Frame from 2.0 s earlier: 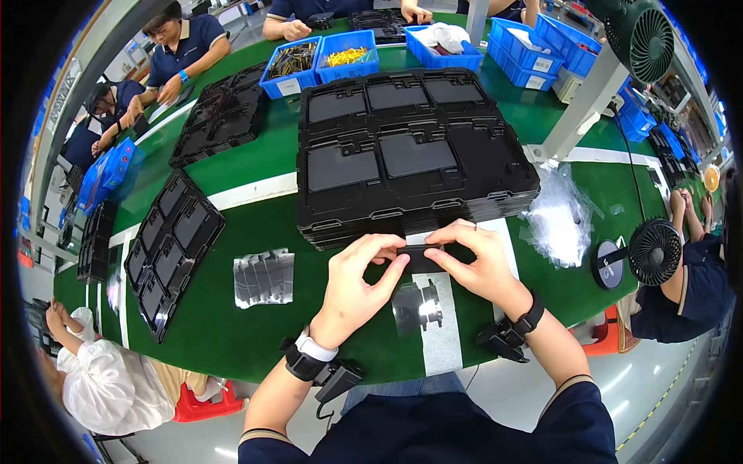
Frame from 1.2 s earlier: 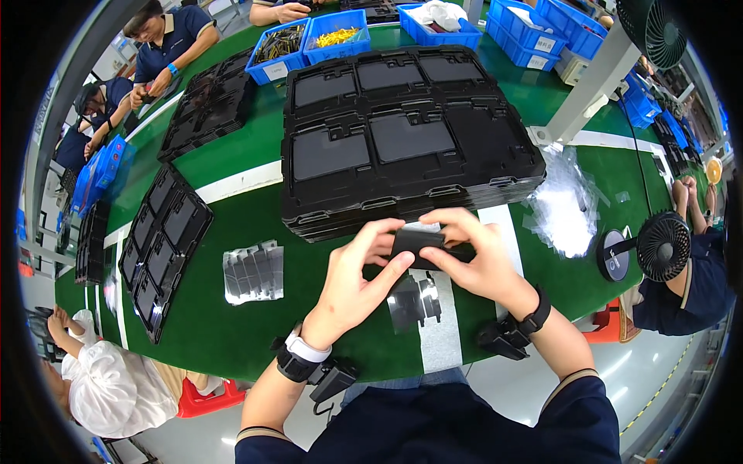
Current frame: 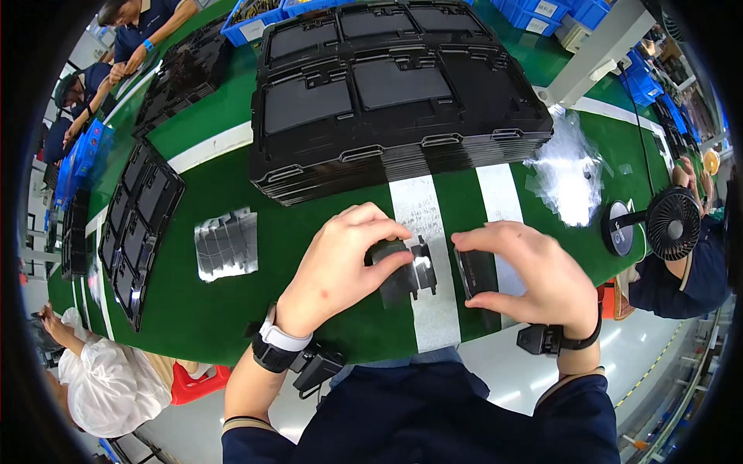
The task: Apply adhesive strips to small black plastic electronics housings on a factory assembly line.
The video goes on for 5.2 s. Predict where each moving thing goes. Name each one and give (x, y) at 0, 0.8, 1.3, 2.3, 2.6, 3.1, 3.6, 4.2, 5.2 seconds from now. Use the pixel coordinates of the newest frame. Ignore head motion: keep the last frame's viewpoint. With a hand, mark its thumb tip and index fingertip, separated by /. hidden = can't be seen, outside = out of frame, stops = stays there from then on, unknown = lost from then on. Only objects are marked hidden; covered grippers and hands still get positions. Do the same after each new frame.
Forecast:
black L-shaped flat housing: (478, 270) (471, 295) (471, 294) (400, 197) (405, 215) (419, 244) (414, 236) (419, 252) (416, 238)
clear film with black adhesive strips: (405, 273) (407, 290) (408, 291) (387, 153) (393, 162) (408, 178) (413, 164) (420, 166) (411, 159)
left hand: (406, 258)/(411, 237) (412, 288)/(409, 263) (414, 287)/(410, 264) (385, 217)/(372, 190) (388, 213)/(375, 191) (400, 234)/(389, 209) (400, 234)/(392, 206) (385, 213)/(393, 201) (383, 216)/(392, 200)
right hand: (469, 306)/(458, 248) (471, 336)/(451, 286) (468, 337)/(451, 288) (417, 222)/(433, 166) (430, 201)/(424, 175) (447, 198)/(439, 202) (418, 239)/(408, 219) (435, 255)/(416, 225) (427, 233)/(413, 211)

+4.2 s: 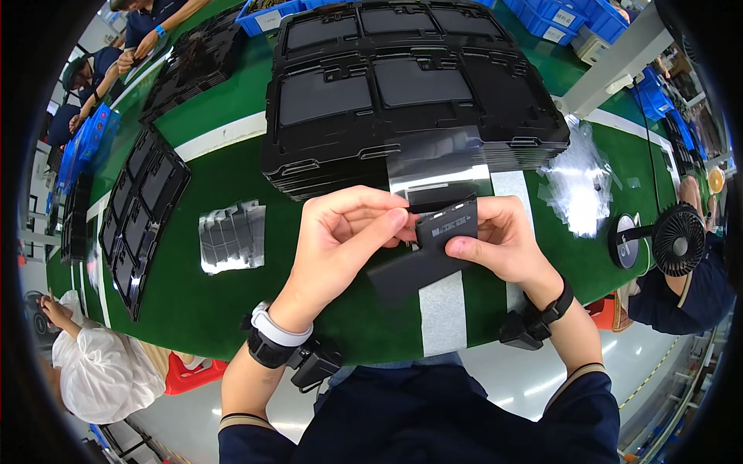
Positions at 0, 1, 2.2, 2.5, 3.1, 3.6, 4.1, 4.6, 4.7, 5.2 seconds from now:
black L-shaped flat housing: (432, 255) (430, 241) (429, 240) (428, 238) (431, 219) (422, 253) (434, 226) (408, 210) (406, 208) (387, 202)
clear film with black adhesive strips: (438, 168) (427, 162) (426, 164) (424, 162) (458, 153) (456, 200) (443, 164) (458, 149) (458, 150) (394, 274)
left hand: (400, 214)/(408, 202) (398, 217)/(408, 201) (398, 213)/(407, 197) (399, 216)/(408, 199) (420, 249)/(427, 201) (409, 243)/(410, 232) (409, 221)/(407, 212) (393, 205)/(387, 196) (389, 202)/(382, 193) (369, 189)/(367, 184)
right hand: (448, 259)/(431, 228) (440, 237)/(428, 214) (447, 248)/(431, 219) (441, 235)/(428, 208) (444, 219)/(435, 195) (435, 251)/(424, 233) (435, 229)/(424, 210) (480, 180)/(476, 194) (479, 186)/(474, 198) (438, 229)/(433, 207)

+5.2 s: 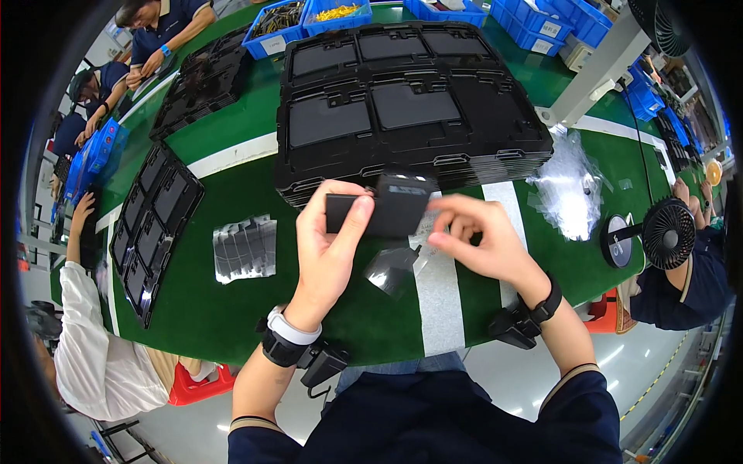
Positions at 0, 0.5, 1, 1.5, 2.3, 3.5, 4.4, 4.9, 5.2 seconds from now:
black L-shaped flat housing: (387, 213) (408, 241) (413, 234) (412, 263) (428, 232) (513, 118) (509, 116) (504, 107) (496, 100)
clear film with black adhesive strips: (392, 269) (392, 269) (392, 269) (392, 269) (392, 269) (392, 269) (406, 259) (420, 250) (422, 249)
left hand: (371, 202)/(369, 198) (401, 223)/(396, 221) (400, 223)/(394, 218) (407, 242)/(398, 245) (406, 226)/(410, 211) (395, 249)/(408, 224) (405, 248)/(409, 225) (409, 244)/(408, 222) (409, 243)/(409, 222)
right hand: (434, 237)/(429, 217) (444, 236)/(429, 205) (453, 224)/(437, 208) (430, 247)/(437, 251) (436, 224)/(433, 220) (535, 142)/(554, 121) (527, 150)/(523, 133) (513, 152)/(523, 126) (503, 154)/(511, 123)

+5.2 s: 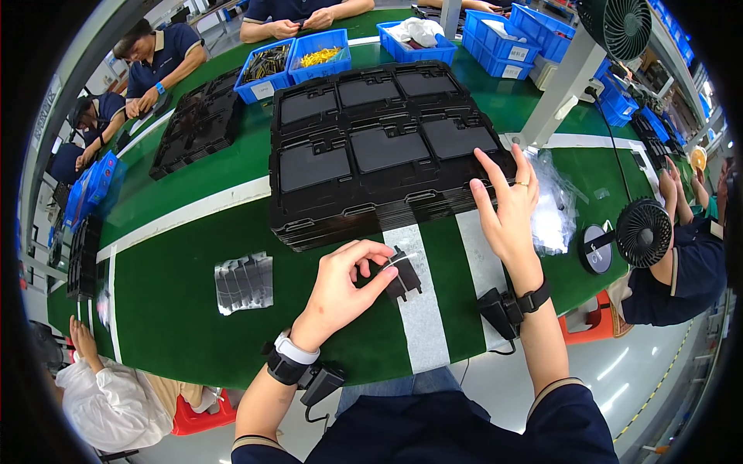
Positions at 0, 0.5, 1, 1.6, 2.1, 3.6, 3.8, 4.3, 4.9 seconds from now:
black L-shaped flat housing: (389, 148) (389, 148) (389, 148) (389, 148) (389, 148) (380, 166) (398, 194) (393, 251) (390, 255)
clear film with black adhesive strips: (398, 275) (399, 273) (394, 269) (396, 272) (400, 290) (401, 300) stops
left hand: (391, 272)/(390, 253) (391, 269)/(377, 258) (387, 264)/(373, 257) (388, 266)/(375, 260) (394, 289)/(391, 274) (372, 252)/(355, 239) (368, 247)/(333, 208) (376, 253)/(372, 235) (373, 251)/(372, 242)
right hand: (473, 184)/(478, 154) (468, 182)/(477, 156) (450, 223)/(443, 219) (445, 235)/(443, 231) (528, 169)/(530, 163) (415, 171)/(419, 159) (433, 204)/(439, 195) (405, 248)/(403, 231) (401, 248)/(405, 237)

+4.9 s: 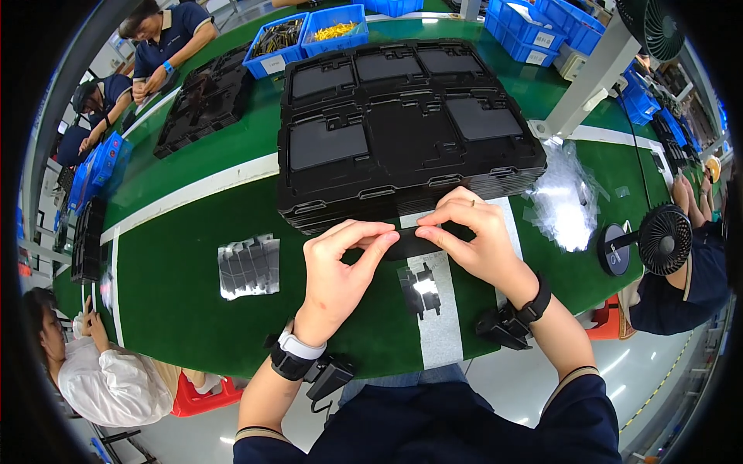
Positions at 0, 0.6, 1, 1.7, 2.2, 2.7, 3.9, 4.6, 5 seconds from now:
black L-shaped flat housing: (407, 242) (411, 241) (443, 271) (472, 309) (476, 321) (474, 319) (406, 233) (413, 260) (413, 262)
clear film with black adhesive strips: (419, 290) (419, 290) (419, 290) (418, 294) (421, 309) (420, 309) (404, 215) (411, 215) (410, 212)
left hand: (389, 238)/(388, 228) (398, 239)/(394, 230) (413, 258)/(421, 266) (415, 284)/(417, 267) (419, 307)/(418, 291) (421, 306)/(418, 293) (389, 238)/(381, 219) (399, 250)/(390, 231) (402, 255)/(393, 233)
right hand: (420, 236)/(424, 224) (420, 239)/(415, 208) (452, 247)/(436, 222) (470, 335)/(461, 300) (474, 362)/(455, 320) (469, 360)/(451, 316) (425, 233)/(422, 213) (440, 225)/(433, 222) (427, 236)/(427, 232)

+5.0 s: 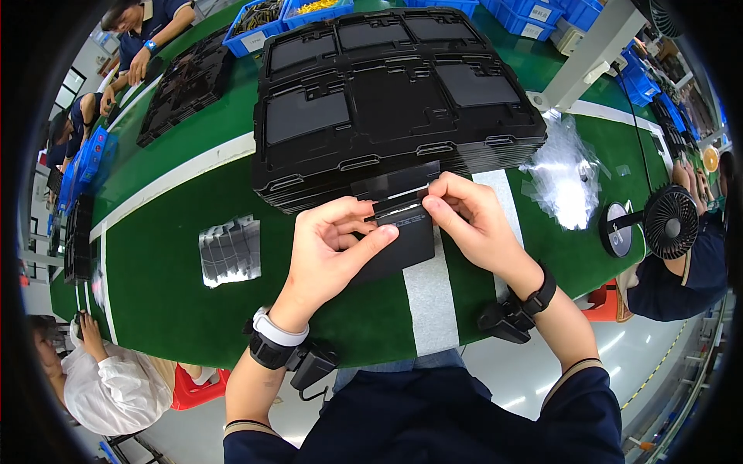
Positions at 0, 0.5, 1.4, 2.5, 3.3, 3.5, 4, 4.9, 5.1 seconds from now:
black L-shaped flat housing: (402, 240) (401, 233) (405, 244) (390, 226) (390, 232) (390, 234) (385, 265) (410, 232) (409, 232)
clear film with black adhesive strips: (397, 184) (406, 184) (404, 213) (385, 282) stops
left hand: (390, 233)/(380, 209) (380, 224)/(375, 212) (386, 239)/(374, 238) (376, 210)/(372, 208) (380, 213)/(374, 213) (383, 220)/(374, 219) (384, 230)/(375, 238) (385, 227)/(389, 184) (387, 227)/(386, 188)
right hand: (418, 211)/(417, 208) (408, 231)/(400, 215) (408, 253)/(403, 239) (424, 220)/(411, 176) (429, 225)/(414, 199) (426, 211)/(414, 211) (420, 263)/(434, 262) (419, 224)/(409, 188) (418, 223)/(408, 182)

